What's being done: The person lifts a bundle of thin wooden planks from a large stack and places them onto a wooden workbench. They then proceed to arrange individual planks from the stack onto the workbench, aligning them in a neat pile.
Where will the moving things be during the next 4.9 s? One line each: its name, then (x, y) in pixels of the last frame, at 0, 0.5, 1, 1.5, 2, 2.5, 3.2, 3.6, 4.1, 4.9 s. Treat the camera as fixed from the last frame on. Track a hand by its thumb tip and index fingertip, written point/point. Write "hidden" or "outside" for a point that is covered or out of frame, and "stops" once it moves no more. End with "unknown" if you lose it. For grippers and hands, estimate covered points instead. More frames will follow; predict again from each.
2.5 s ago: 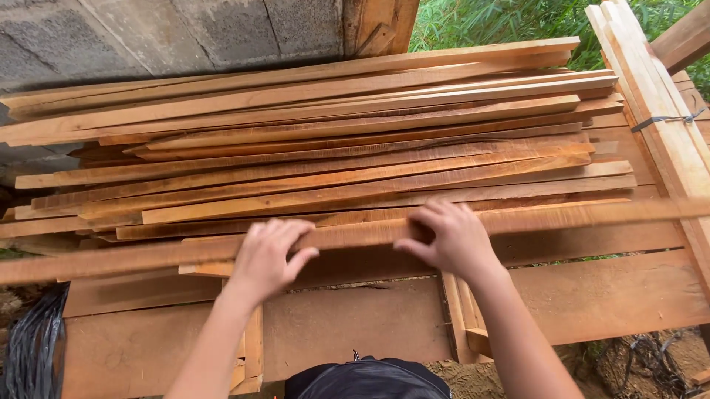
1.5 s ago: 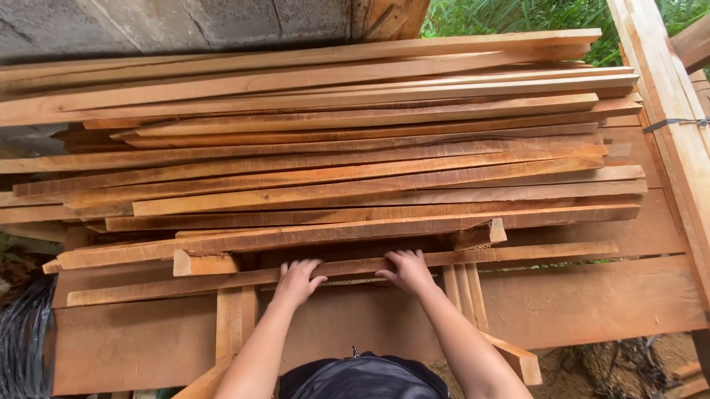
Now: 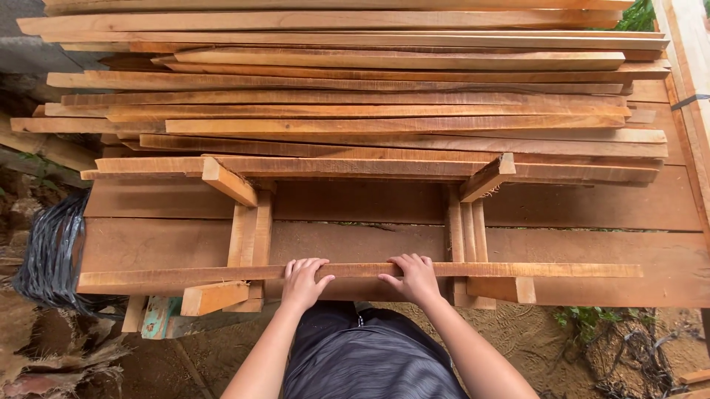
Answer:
long saw-marked wooden plank: (372, 167) (372, 167) (372, 167) (372, 167) (372, 167) (372, 167) (372, 167) (361, 168) (359, 134) (355, 212)
left hand: (332, 279)/(328, 263) (328, 280)/(326, 265) (329, 281)/(326, 265) (333, 277)/(331, 265) (333, 275)/(330, 267) (336, 279)/(334, 264) (326, 187)/(319, 165) (319, 183)/(315, 160) (298, 150)/(290, 129) (314, 223)/(311, 208)
right hand: (381, 278)/(389, 263) (381, 278)/(389, 264) (381, 280)/(390, 264) (377, 279)/(389, 266) (379, 277)/(390, 265) (370, 279)/(378, 261) (389, 183)/(399, 156) (405, 182)/(405, 162) (405, 150)/(408, 121) (390, 224)/(391, 206)

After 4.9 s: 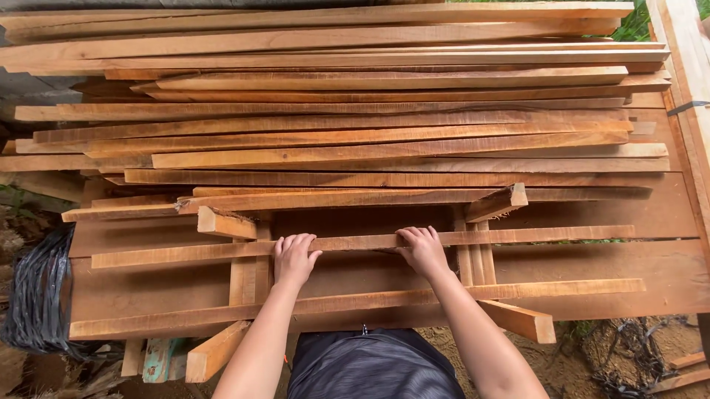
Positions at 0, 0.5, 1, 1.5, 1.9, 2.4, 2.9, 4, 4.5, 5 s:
long brown wooden plank: (359, 300) (359, 300) (359, 300) (373, 307) stops
long saw-marked wooden plank: (362, 242) (369, 270) (373, 294) (378, 292) stops
left hand: (319, 254)/(315, 237) (320, 281)/(315, 263) (340, 316)/(338, 301) (355, 317)/(356, 307) (354, 317)/(357, 308) (354, 313)/(358, 305) (355, 313)/(356, 306) (353, 312)/(354, 308) (349, 247)/(348, 233) (323, 177)/(321, 153)
right hand: (399, 252)/(399, 232) (398, 275)/(399, 262) (392, 295)/(397, 283) (366, 298)/(382, 291) (371, 290)/(380, 280) (372, 297)/(377, 280) (368, 296)/(382, 287) (363, 305)/(378, 283) (378, 219)/(384, 213) (425, 169)/(434, 139)

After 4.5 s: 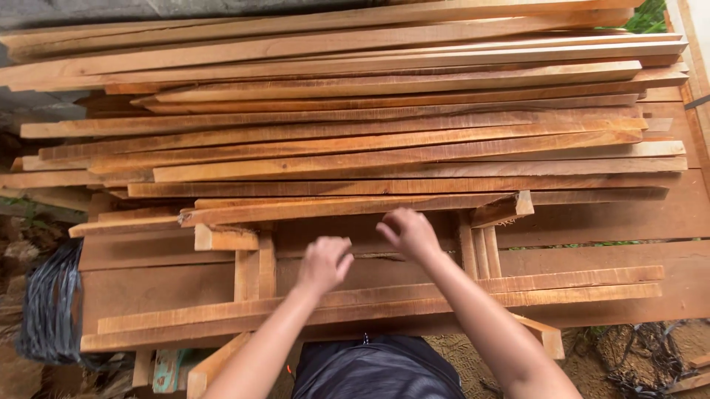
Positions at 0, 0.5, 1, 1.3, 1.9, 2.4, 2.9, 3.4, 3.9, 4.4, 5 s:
shorter golden wooden plank: (399, 156) (391, 166) (377, 185) (368, 267) (376, 268) (375, 283) (385, 283) (384, 278) (383, 285) (385, 282) (379, 286)
left hand: (351, 256)/(350, 242) (324, 186)/(321, 162) (295, 204)/(293, 178) (299, 283)/(297, 258) (314, 282)/(309, 266) (326, 301)/(313, 279) (346, 324)/(345, 301) (344, 325)/(345, 303) (344, 325)/(344, 302) (345, 322)/(343, 299) (344, 242)/(335, 221)
right hand: (380, 228)/(386, 222) (427, 176)/(435, 146) (439, 195)/(446, 169) (429, 275)/(436, 251) (409, 272)/(411, 258) (402, 286)/(408, 273) (367, 290)/(381, 275) (366, 284)/(370, 270) (360, 293)/(379, 283) (357, 291)/(380, 281) (394, 227)/(409, 200)

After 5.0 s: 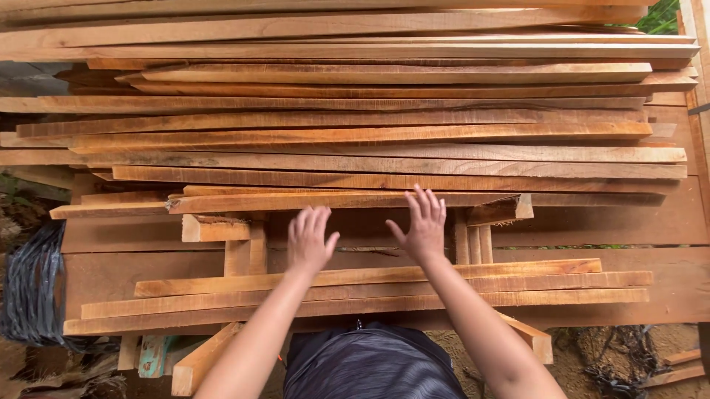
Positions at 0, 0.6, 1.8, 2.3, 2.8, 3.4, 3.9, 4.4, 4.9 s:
wooden plank with jagged tip: (405, 199) (390, 193) (361, 214) (361, 253) (362, 260) (366, 263) (370, 261) (364, 262) (363, 263)
left hand: (338, 232)/(329, 210) (301, 176)/(303, 179) (277, 234)/(268, 213) (313, 268)/(310, 247) (312, 268)/(309, 254) (350, 316)/(340, 283) (343, 322)/(340, 282) stops
right hand: (390, 219)/(407, 192) (415, 204)/(423, 185) (427, 225)/(438, 199) (415, 262)/(420, 243) (413, 255)/(415, 247) (374, 266)/(381, 255) (363, 270)/(378, 256) (365, 270)/(376, 263) (359, 268)/(365, 253)

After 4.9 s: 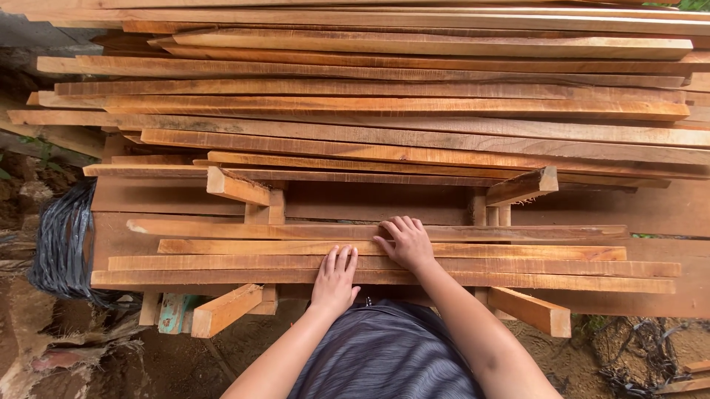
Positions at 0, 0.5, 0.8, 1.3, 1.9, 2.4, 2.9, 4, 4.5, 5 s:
long brown wooden plank: (382, 277) (382, 277) (382, 277) (382, 277) (382, 239) (386, 242) (385, 238) (382, 248) (385, 266) (385, 264)
long saw-marked wooden plank: (392, 264) (392, 264) (392, 264) (392, 264) (392, 226) stops
shorter golden wooden plank: (392, 249) (392, 249) (392, 249) (392, 249) (398, 210) stops
wooden plank with jagged tip: (379, 233) (377, 234) (376, 233) (385, 211) (379, 222) (378, 267) (386, 275) stops
left hand: (357, 290)/(355, 251) (357, 289)/(355, 251) (357, 287)/(356, 250) (357, 280)/(357, 246) (361, 251)/(358, 226) (363, 274)/(355, 249) (348, 286)/(345, 266) (341, 258)/(333, 240) (351, 281)/(335, 258) (357, 279)/(339, 252)
right hand: (376, 237)/(382, 224) (367, 244)/(385, 233) (365, 244)/(386, 234) (367, 218)/(389, 208) (383, 228)/(405, 215) (385, 274)/(389, 262) (388, 291)/(398, 272) (402, 260)/(416, 242) (397, 270)/(410, 258) (386, 271)/(405, 261)

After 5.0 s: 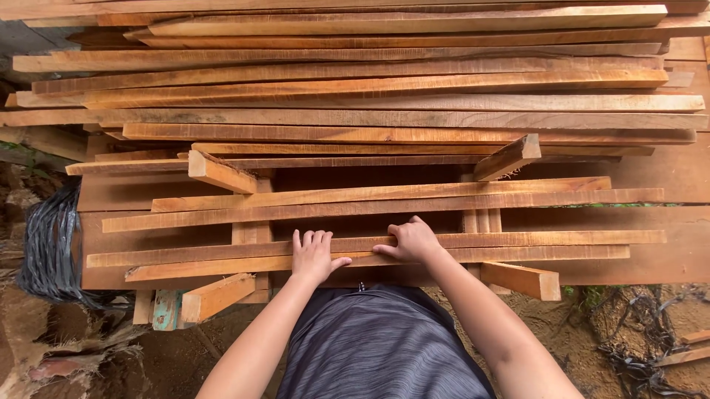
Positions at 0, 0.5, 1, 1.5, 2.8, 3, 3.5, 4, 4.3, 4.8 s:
long saw-marked wooden plank: (382, 205) (382, 205) (382, 205) (382, 205) (376, 212) (376, 227) stops
shorter golden wooden plank: (382, 192) (382, 192) (382, 192) (382, 192) (377, 197) (377, 212) (376, 196) stops
left hand: (347, 260)/(329, 236) (349, 260)/(333, 229) (350, 257)/(335, 236) (349, 258)/(338, 230) (347, 217)/(329, 193) (342, 229)/(328, 208) (359, 263)/(343, 227) (357, 266)/(343, 229) stops
right hand: (376, 250)/(395, 240) (379, 249)/(387, 230) (374, 248)/(390, 238) (376, 243)/(384, 228) (386, 205)/(402, 192) (386, 220)/(401, 209) (387, 202)/(393, 191) (370, 230)/(390, 223) (371, 226)/(382, 213) (373, 231)/(380, 213)

